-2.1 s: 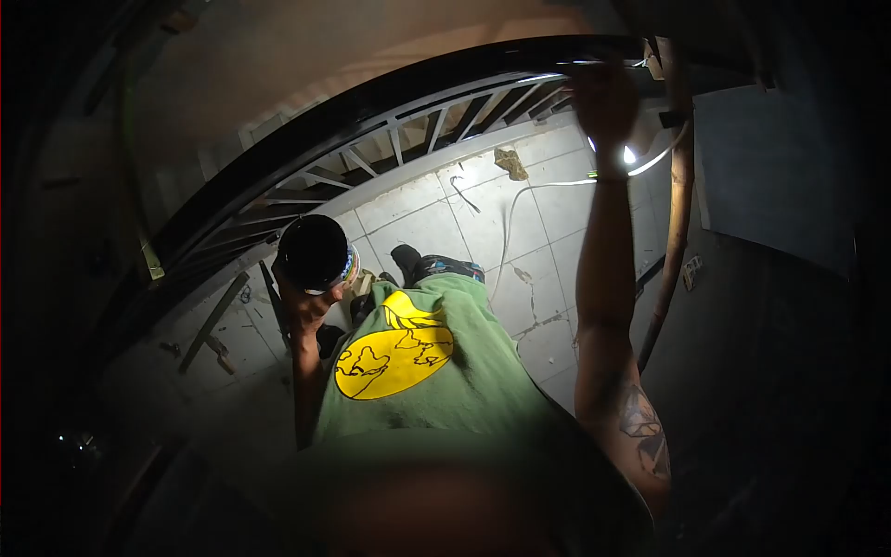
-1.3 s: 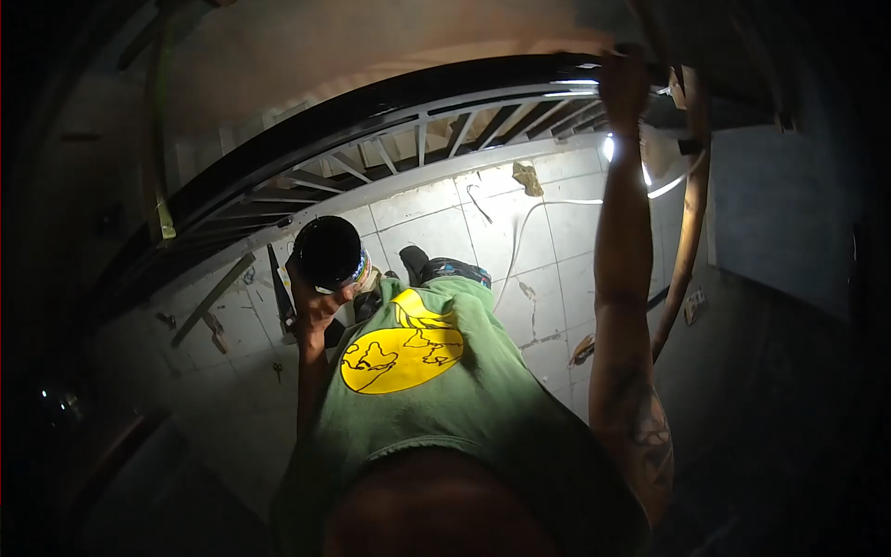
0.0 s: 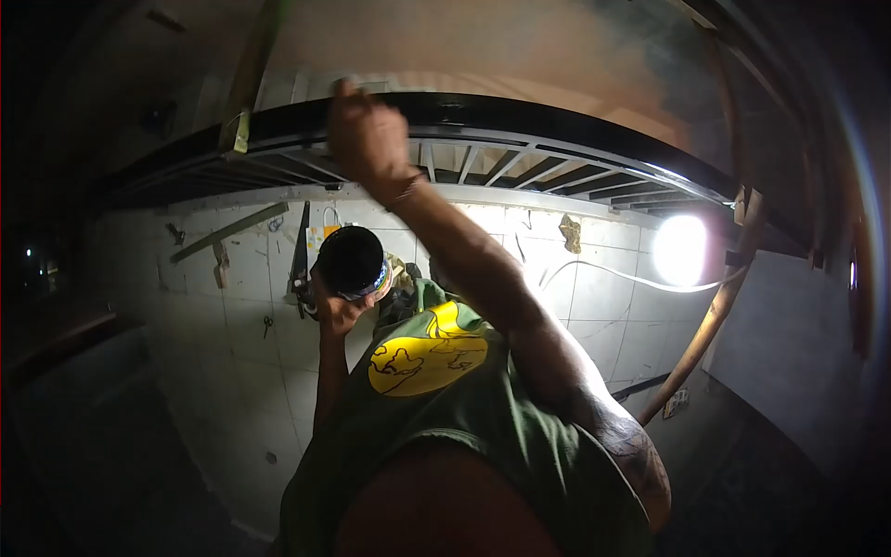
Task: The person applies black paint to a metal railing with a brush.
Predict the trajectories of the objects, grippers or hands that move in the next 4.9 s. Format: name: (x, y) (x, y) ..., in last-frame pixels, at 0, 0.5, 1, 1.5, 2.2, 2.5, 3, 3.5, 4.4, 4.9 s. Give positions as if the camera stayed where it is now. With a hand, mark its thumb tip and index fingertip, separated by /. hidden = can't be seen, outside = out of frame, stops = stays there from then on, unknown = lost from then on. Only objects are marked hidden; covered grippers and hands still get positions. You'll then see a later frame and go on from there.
open can of black paint: (354, 263) (358, 244) (332, 271) (318, 275) (322, 261) (328, 262) (337, 252) (348, 251) (360, 234) (342, 217)
paintbrush: (331, 111) (604, 156) (345, 171) (439, 196) (325, 266) (328, 271) (347, 265) (356, 253) (375, 258) (370, 228)
left hand: (366, 287)/(337, 251) (382, 281)/(343, 236) (348, 308)/(315, 262) (337, 303)/(299, 262) (328, 286)/(289, 246) (332, 290)/(296, 247) (345, 279)/(307, 241) (362, 282)/(324, 237) (372, 277)/(337, 221) (359, 251)/(317, 210)
right hand: (345, 116)/(353, 98) (601, 162)/(615, 144) (359, 187)/(364, 177) (448, 239)/(447, 232) (345, 279)/(330, 269) (341, 279)/(329, 269) (365, 272)/(358, 264) (376, 271)/(359, 254) (396, 274)/(378, 259) (405, 247)/(401, 233)

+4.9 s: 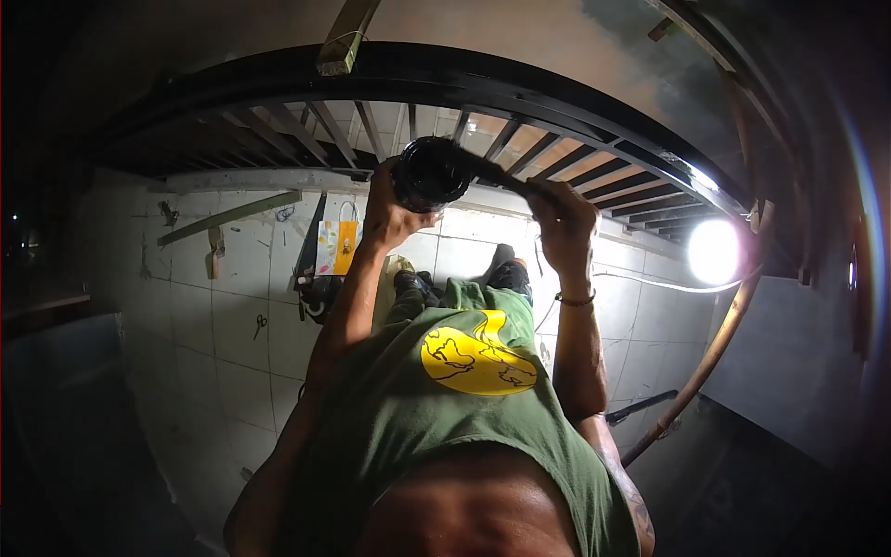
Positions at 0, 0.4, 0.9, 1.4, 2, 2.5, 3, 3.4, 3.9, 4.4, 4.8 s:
open can of black paint: (430, 174) (432, 171) (422, 165) (390, 192) (374, 217) (362, 229) (354, 226) (367, 227) (374, 222) (396, 214) (430, 210)
paintbrush: (496, 174) (500, 152) (477, 162) (508, 122) (473, 138) (597, 168) (470, 131) (615, 164) (590, 145) (602, 170) (672, 185)
left hand: (441, 215)/(404, 161) (443, 213)/(405, 156) (437, 205)/(397, 153) (407, 227)/(363, 180) (396, 251)/(354, 207) (383, 260)/(339, 220) (378, 259)/(333, 217) (387, 259)/(346, 215) (393, 258)/(355, 207) (411, 250)/(379, 198) (443, 248)/(414, 192)
right hand: (534, 197)/(532, 183) (543, 186)/(540, 172) (506, 192)/(507, 170) (521, 149)/(521, 137) (479, 169)/(486, 154) (571, 192)/(577, 185) (475, 163)/(476, 147) (586, 185)/(598, 179) (586, 182)/(592, 168) (599, 196)/(606, 183) (671, 216)/(675, 208)

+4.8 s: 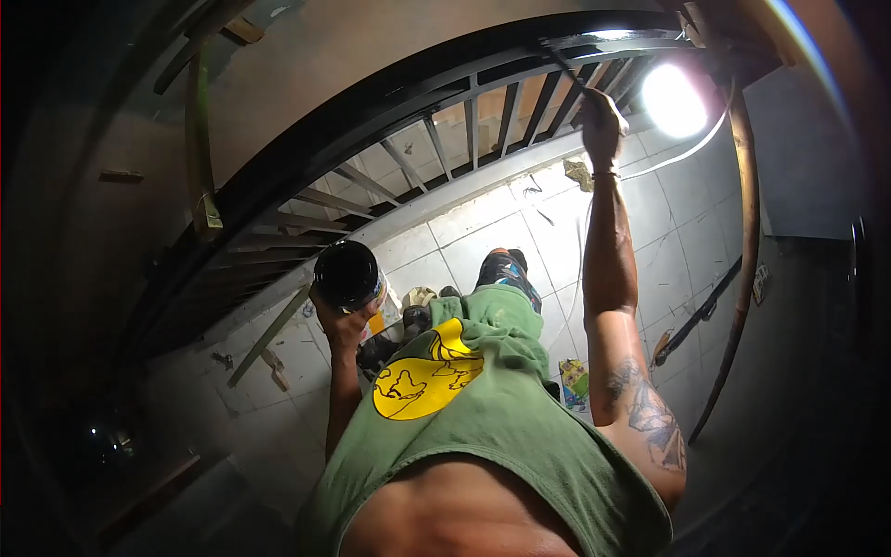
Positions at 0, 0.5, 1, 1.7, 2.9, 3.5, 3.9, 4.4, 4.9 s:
open can of black paint: (349, 277) (396, 243) (390, 245) (407, 203) hidden (381, 262) (369, 264) (362, 287) (355, 283)
paintbrush: (567, 70) (494, 125) (637, 68) (616, 57) (663, 21) (593, 7) (534, 4) (375, 84) (596, 23)
left hand: (380, 300)/(330, 271) (435, 266)/(370, 235) (429, 261)/(354, 248) (454, 218)/(360, 198) unknown
right hand: (591, 101)/(588, 90) (512, 148)/(512, 127) (629, 102)/(636, 91) (636, 90)/(633, 73) (644, 15)/(641, 15) (427, 62)/(430, 58) (518, 11)/(521, 5) (378, 69)/(387, 73) (590, 6)/(604, 5)

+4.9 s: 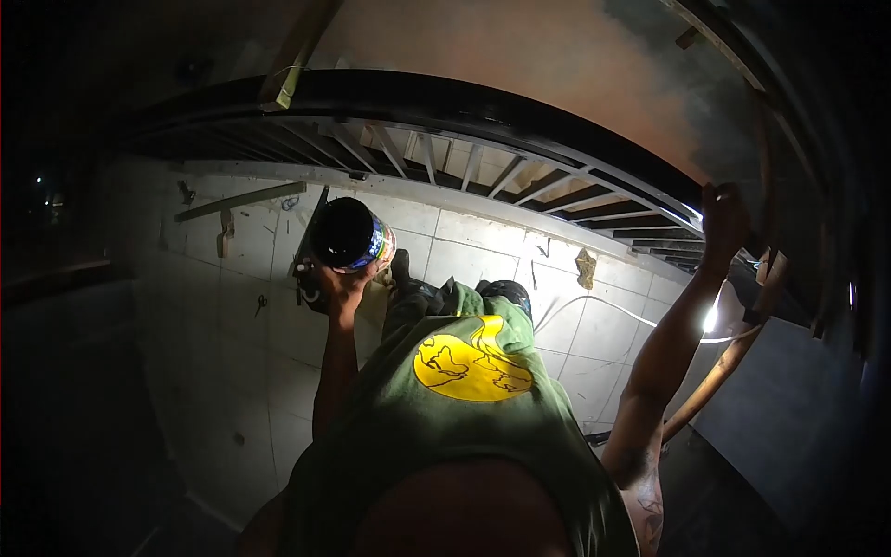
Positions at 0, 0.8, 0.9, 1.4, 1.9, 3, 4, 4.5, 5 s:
open can of black paint: (352, 235) (263, 197) (261, 197) (267, 186) (262, 186) (257, 185) (259, 186) hidden hidden
paintbrush: (703, 198) (337, 56) (341, 49) (333, 62) (388, 84) (366, 136) (448, 155) (466, 156) (636, 244)
left hand: (378, 264)/(323, 233) (276, 220)/(249, 197) (273, 219)/(247, 197) (277, 208)/(254, 182) (273, 209)/(251, 182) (272, 210)/(242, 167) (267, 217)/(250, 163) unknown
right hand: (711, 184)/(722, 191) (340, 39)/(350, 46) (353, 24)/(363, 32) (351, 42)/(356, 48) (404, 66)/(410, 69) (362, 176)/(359, 165) (433, 183)/(435, 173) (443, 185)/(452, 177) (613, 247)/(626, 245)

